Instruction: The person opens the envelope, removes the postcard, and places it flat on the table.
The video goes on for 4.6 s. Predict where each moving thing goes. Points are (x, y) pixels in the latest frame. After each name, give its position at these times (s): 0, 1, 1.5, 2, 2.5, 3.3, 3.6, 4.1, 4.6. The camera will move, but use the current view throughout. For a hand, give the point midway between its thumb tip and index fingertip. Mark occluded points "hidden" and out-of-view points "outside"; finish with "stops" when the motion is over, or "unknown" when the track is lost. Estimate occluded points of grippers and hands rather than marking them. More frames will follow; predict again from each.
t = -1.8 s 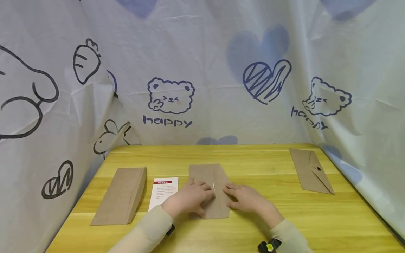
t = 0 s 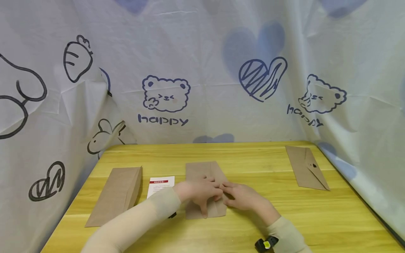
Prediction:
white postcard with green lettering: hidden hidden hidden hidden (213, 175) (213, 178) (214, 180) (216, 185) (217, 184)
right hand: (221, 189) (219, 188) (214, 182) (210, 185) (210, 186) (213, 187) (213, 189) (220, 187) (219, 176)

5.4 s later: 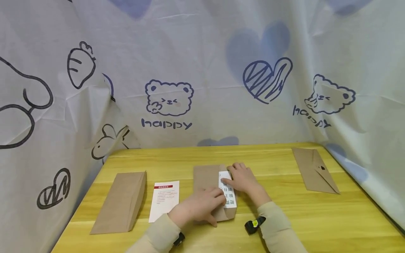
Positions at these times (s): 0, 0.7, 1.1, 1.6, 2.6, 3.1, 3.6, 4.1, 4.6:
white postcard with green lettering: (225, 189) (225, 189) (226, 190) (232, 189) (247, 185) (249, 187) (245, 190) (245, 191) (249, 193)
left hand: (219, 211) (218, 211) (218, 211) (217, 212) (217, 213) (216, 212) (216, 210) (216, 210) (216, 202)
right hand: (222, 171) (224, 173) (227, 172) (233, 169) (250, 166) (250, 168) (245, 171) (245, 174) (249, 162)

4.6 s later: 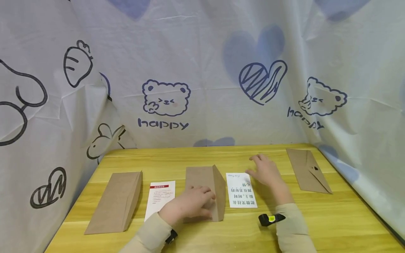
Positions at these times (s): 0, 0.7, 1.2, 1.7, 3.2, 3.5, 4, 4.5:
brown envelope with dark heart seal: (308, 171) (308, 171) (308, 171) (308, 170) (289, 185) (286, 187) (280, 190) (278, 189)
left hand: (211, 202) (233, 190) (254, 187) (272, 190) (281, 192) (277, 194) (273, 197) (271, 198)
right hand: (245, 162) (279, 151) (299, 163) (303, 179) (290, 199) (286, 202) (281, 206) (281, 193)

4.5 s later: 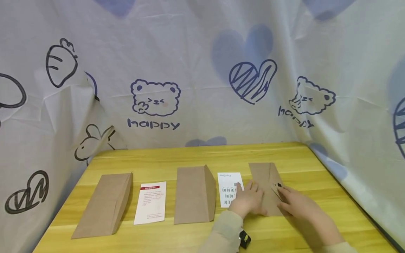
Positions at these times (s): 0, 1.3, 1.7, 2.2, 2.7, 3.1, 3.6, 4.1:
right hand: (272, 192) (271, 181) (282, 176) (282, 184) stops

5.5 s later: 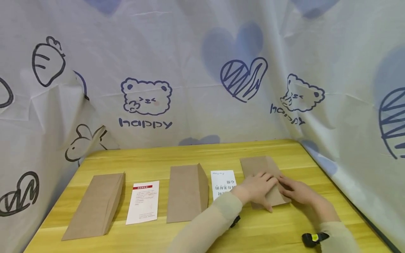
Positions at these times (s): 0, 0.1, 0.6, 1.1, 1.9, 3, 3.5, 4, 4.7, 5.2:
dark green postcard: hidden hidden hidden hidden (274, 176) (274, 173) (275, 173) (275, 174) (287, 175) (298, 178)
right hand: (272, 180) (272, 180) (271, 182) (271, 185) (273, 182) (272, 159) (269, 158) (270, 160) (282, 158) (292, 160)

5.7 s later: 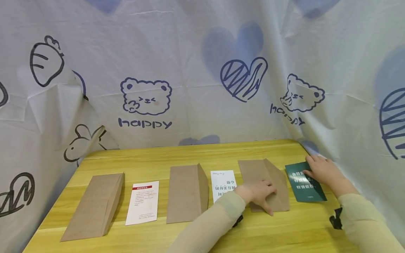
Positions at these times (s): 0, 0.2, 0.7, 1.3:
left hand: (270, 200) (270, 199) (262, 196) (261, 196)

